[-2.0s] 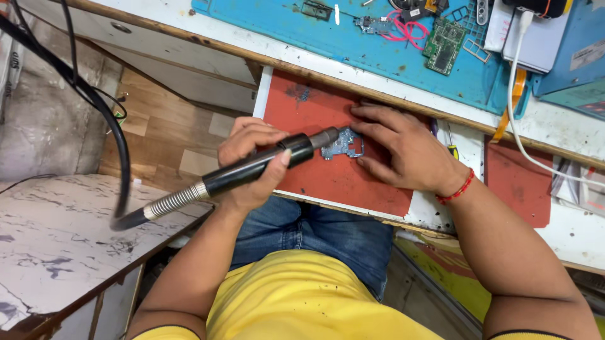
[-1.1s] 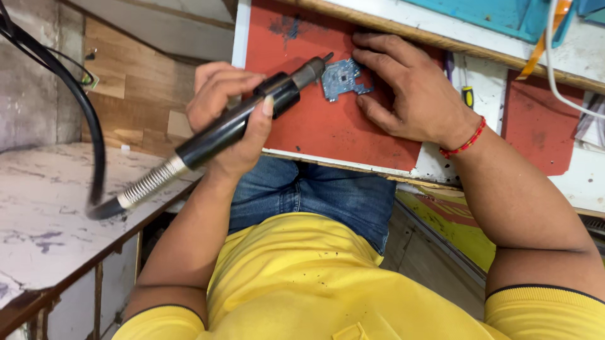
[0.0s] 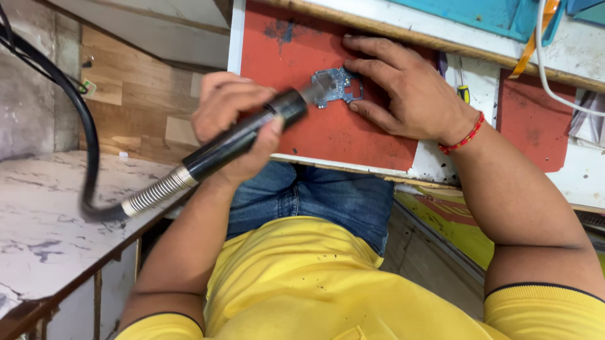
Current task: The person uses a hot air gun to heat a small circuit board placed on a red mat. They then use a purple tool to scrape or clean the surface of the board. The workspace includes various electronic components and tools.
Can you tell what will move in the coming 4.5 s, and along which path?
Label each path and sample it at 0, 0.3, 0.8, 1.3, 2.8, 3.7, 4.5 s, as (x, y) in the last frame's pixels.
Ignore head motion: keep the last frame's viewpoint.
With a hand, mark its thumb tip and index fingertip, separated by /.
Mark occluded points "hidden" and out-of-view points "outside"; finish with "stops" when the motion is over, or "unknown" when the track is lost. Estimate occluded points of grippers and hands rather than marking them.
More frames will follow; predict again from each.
black hot air gun: (238, 138) (229, 125) (219, 131) (226, 134) (213, 131) (230, 133) (231, 133)
left hand: (280, 117)/(264, 98) (276, 119)/(264, 100) (267, 116)/(257, 102) (272, 118)/(263, 101) (256, 108)/(248, 92) (271, 117)/(262, 104) (273, 113)/(264, 98)

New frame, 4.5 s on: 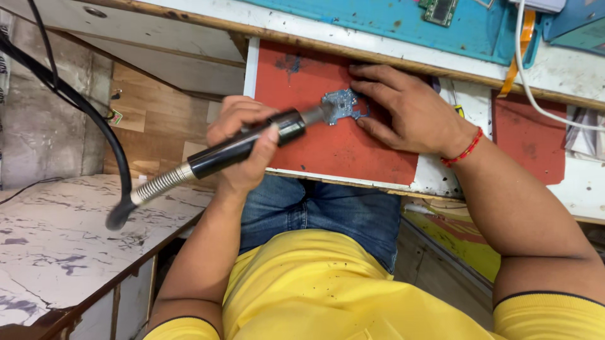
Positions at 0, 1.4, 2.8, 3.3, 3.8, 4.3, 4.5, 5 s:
black hot air gun: (241, 146) (243, 146) (241, 143) (245, 149) (248, 158) (250, 154) (246, 151) (243, 154)
left hand: (278, 128)/(270, 116) (279, 126)/(268, 114) (278, 126)/(268, 114) (284, 133)/(273, 118) (285, 141)/(279, 125) (287, 138)/(279, 124) (282, 136)/(276, 123) (279, 142)/(273, 126)

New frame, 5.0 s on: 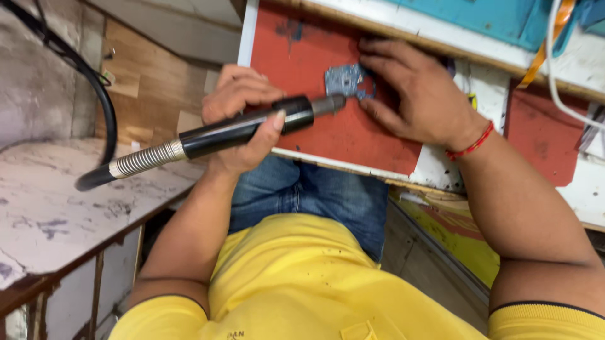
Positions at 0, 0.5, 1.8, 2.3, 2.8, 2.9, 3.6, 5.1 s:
black hot air gun: (241, 129) (244, 123) (254, 122) (239, 114) (233, 120) (239, 130) (242, 132) (237, 117)
left hand: (282, 119)/(275, 100) (281, 101)/(271, 89) (298, 116)/(290, 86) (276, 99)/(272, 84) (272, 102)/(266, 84) (279, 113)/(272, 93) (285, 117)/(276, 96) (278, 101)/(269, 87)

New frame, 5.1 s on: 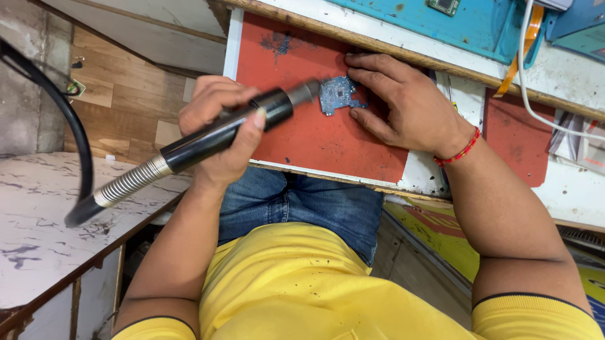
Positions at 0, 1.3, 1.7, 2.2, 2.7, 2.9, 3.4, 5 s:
black hot air gun: (220, 134) (216, 138) (227, 147) (233, 146) (231, 141) (232, 144) (241, 146) outside
left hand: (263, 116)/(252, 102) (256, 113)/(246, 101) (273, 141)/(266, 121) (281, 139)/(272, 117) (273, 126)/(263, 107) (282, 140)/(273, 117) (285, 141)/(273, 117) outside
right hand: (355, 113)/(348, 71) (355, 113)/(348, 71) (355, 115)/(348, 73) (358, 119)/(347, 77) (358, 119)/(347, 79) (359, 118)/(348, 79) (353, 117)/(349, 71) (447, 130)/(463, 117)

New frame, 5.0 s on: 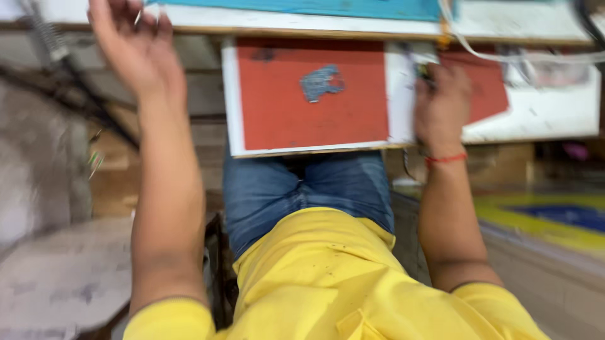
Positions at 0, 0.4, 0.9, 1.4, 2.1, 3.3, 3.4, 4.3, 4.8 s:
small blue circuit board: (321, 83) (332, 86) (332, 90) (336, 88) (334, 84) (334, 89) (332, 91) (332, 85) (331, 80)
purple toothbrush: hidden (416, 76) (394, 77) (336, 103) (343, 89) (340, 97) (338, 99) (335, 99) (345, 80)
yellow and black screwdriver: (424, 72) (426, 88) (438, 80) stops
left hand: outside/(118, 1) (341, 107)/(323, 71) (333, 109)/(320, 85) (329, 111)/(317, 95) (328, 109)/(317, 98) (321, 112)/(311, 85) (324, 112)/(314, 86) (325, 110)/(312, 88) (322, 107)/(308, 85)
right hand: (421, 86)/(430, 72) (414, 94)/(436, 75) (402, 109)/(408, 91) (359, 133)/(343, 107) (365, 125)/(349, 98) (371, 121)/(347, 100) (375, 118)/(348, 99) (381, 106)/(350, 95) (378, 119)/(348, 93)

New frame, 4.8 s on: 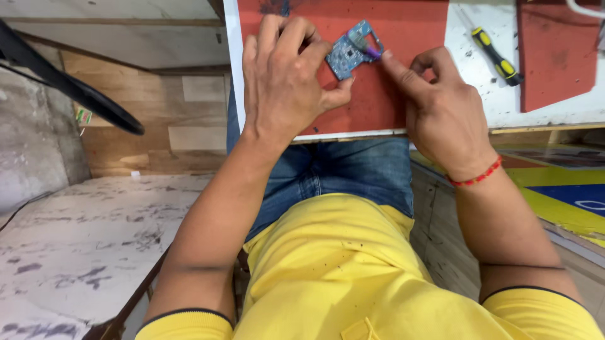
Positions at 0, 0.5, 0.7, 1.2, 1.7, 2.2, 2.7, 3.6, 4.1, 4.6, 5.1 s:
purple toothbrush: (373, 53) (358, 73) (353, 72) (374, 47) (356, 76) (361, 52) (361, 51) (369, 65) (372, 54) (376, 57) (367, 60)
left hand: (341, 89)/(325, 60) (343, 86)/(328, 52) (343, 86)/(326, 52) (343, 82)/(326, 57) (344, 82)/(327, 57) (342, 85)/(328, 63) (343, 87)/(325, 66) (342, 92)/(335, 50) (343, 90)/(333, 54) stops
right hand: (411, 105)/(377, 71) (400, 104)/(372, 66) (393, 108)/(365, 75) (402, 101)/(378, 62) (395, 105)/(365, 66) (394, 99)/(369, 58) (387, 93)/(364, 55) (403, 107)/(378, 68) (404, 99)/(380, 63) stops

